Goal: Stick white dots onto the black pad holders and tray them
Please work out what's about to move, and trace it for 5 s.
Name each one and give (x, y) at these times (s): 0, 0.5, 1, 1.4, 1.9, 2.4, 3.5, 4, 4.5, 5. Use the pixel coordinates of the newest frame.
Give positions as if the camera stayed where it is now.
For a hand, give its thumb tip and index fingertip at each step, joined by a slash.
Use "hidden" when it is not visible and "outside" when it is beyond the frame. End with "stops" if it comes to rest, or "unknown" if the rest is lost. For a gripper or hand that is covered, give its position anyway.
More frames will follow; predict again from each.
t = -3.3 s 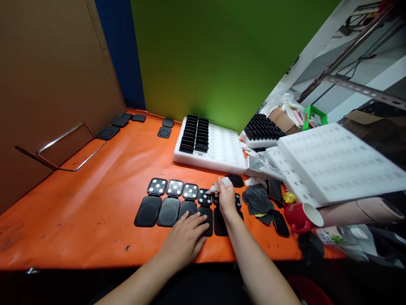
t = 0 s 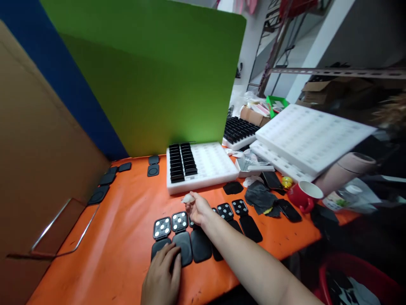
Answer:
small white glue bottle: (188, 199) (194, 194) (199, 189) stops
black square pad: hidden hidden (230, 188) (244, 199) (240, 206) stops
black square pad: hidden hidden hidden hidden hidden hidden hidden (232, 188) (231, 209) (226, 211)
left hand: (179, 259)/(179, 249) (179, 258)/(178, 246) (179, 260)/(181, 247) (247, 256)/(250, 236) (264, 254)/(258, 227) stops

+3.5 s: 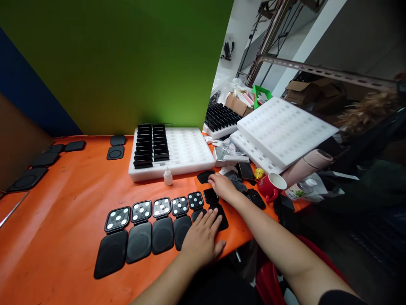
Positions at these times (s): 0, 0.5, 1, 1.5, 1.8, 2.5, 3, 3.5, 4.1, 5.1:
black square pad: hidden (205, 178) (200, 200) (195, 202) (196, 202) (195, 201) (195, 201) (195, 201) (195, 201) hidden
black square pad: hidden hidden hidden hidden hidden hidden hidden (207, 177) (204, 181) (180, 206)
right hand: (210, 182)/(208, 180) (206, 184)/(201, 175) (196, 193)/(199, 195) (194, 194)/(195, 196) (194, 193)/(194, 195) (196, 189)/(193, 183) (208, 182)/(204, 172) (211, 179)/(215, 174) (207, 179)/(207, 180) (183, 199)/(185, 202)

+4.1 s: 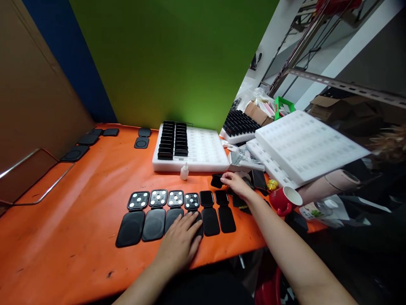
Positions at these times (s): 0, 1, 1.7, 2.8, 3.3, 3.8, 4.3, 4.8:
black square pad: (217, 181) (192, 200) stops
right hand: (220, 179)/(220, 181) (196, 194)/(197, 197) (196, 194)/(198, 198) (196, 195)/(196, 195) (196, 195)/(196, 195) (196, 197)/(196, 195) (196, 197)/(196, 195) (197, 197)/(196, 188)

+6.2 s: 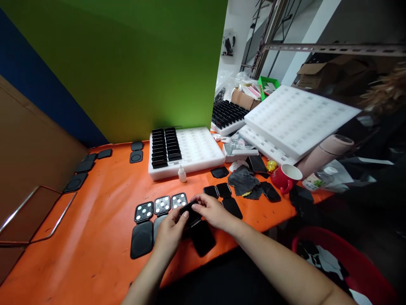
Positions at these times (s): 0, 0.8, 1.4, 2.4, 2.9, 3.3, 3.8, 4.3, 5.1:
black hinged pad holder: (197, 229) (199, 250) (208, 237) (200, 212) stops
black square pad: (190, 213) (198, 238) (203, 216) (190, 197) stops
black square pad: hidden hidden hidden (215, 173) (186, 194) (177, 201) stops
left hand: (188, 211)/(189, 206) (199, 240)/(196, 243) (192, 228)/(192, 216) (196, 241)/(201, 225) (186, 231)/(188, 216) stops
right hand: (193, 208)/(190, 203) (200, 234)/(199, 244) (207, 211)/(203, 207) (216, 176)/(222, 172) (191, 187)/(192, 189) (181, 194)/(182, 196) (181, 195)/(182, 197) (180, 196)/(181, 196) (208, 180)/(204, 180)

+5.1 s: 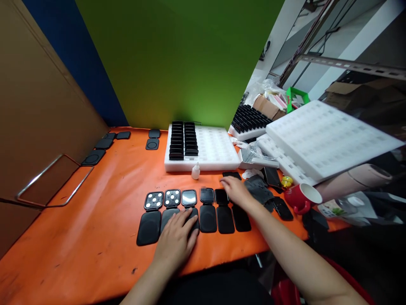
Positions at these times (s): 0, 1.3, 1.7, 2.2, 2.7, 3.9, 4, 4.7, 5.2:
black hinged pad holder: (190, 213) (188, 212) (188, 224) (197, 224) (190, 217) stops
black square pad: (189, 197) (189, 198) (191, 204) (198, 205) (189, 201) stops
black square pad: hidden hidden hidden hidden hidden (228, 180) (216, 188) (187, 196) (172, 201)
left hand: (195, 230)/(199, 216) (194, 236)/(200, 223) (188, 205)/(189, 206) (184, 245)/(188, 221) (190, 244)/(186, 219) (173, 231)/(180, 220) (174, 231)/(179, 218) (175, 227)/(178, 232) (179, 227)/(186, 223)
right hand: (222, 183)/(218, 182) (186, 192)/(188, 195) (187, 200)/(190, 201) (199, 198)/(194, 198) (192, 192)/(190, 190) (230, 176)/(231, 179) (220, 183)/(221, 184) (191, 190)/(194, 194) (175, 194)/(178, 198)

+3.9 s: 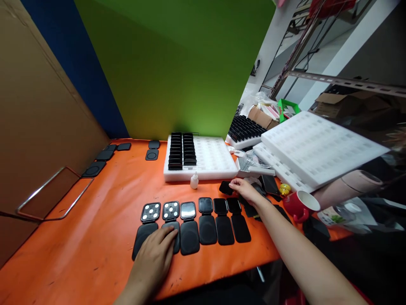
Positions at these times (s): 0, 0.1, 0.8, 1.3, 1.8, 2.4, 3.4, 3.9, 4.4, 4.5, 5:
black hinged pad holder: (147, 231) (147, 231) (147, 231) (147, 231) (147, 231) (147, 231) (147, 231) (147, 231) (147, 231) (147, 231) (146, 241)
black square pad: (226, 188) (215, 197) (187, 205) (171, 211) (171, 211) (170, 211) hidden hidden hidden hidden hidden
black square pad: hidden hidden (180, 242) (184, 239) (185, 239) (185, 239) (152, 212) (150, 213) (150, 213) (150, 213) (148, 218)
left hand: (172, 243)/(179, 230) (173, 242)/(178, 228) (174, 238)/(177, 244) (179, 238)/(185, 233) (178, 237)/(184, 232) (179, 237)/(185, 231) (153, 241)/(159, 230) (152, 241)/(158, 231) (153, 241)/(158, 231) (152, 241)/(156, 229) (144, 231)/(135, 215)
right hand: (228, 184)/(230, 187) (219, 192)/(220, 193) (190, 199)/(193, 204) (175, 203)/(177, 208) (174, 203)/(176, 207) (175, 206)/(176, 203) (152, 203)/(153, 207) (150, 205)/(152, 207) (157, 208)/(158, 205) (161, 207)/(160, 207) (150, 207)/(154, 206)

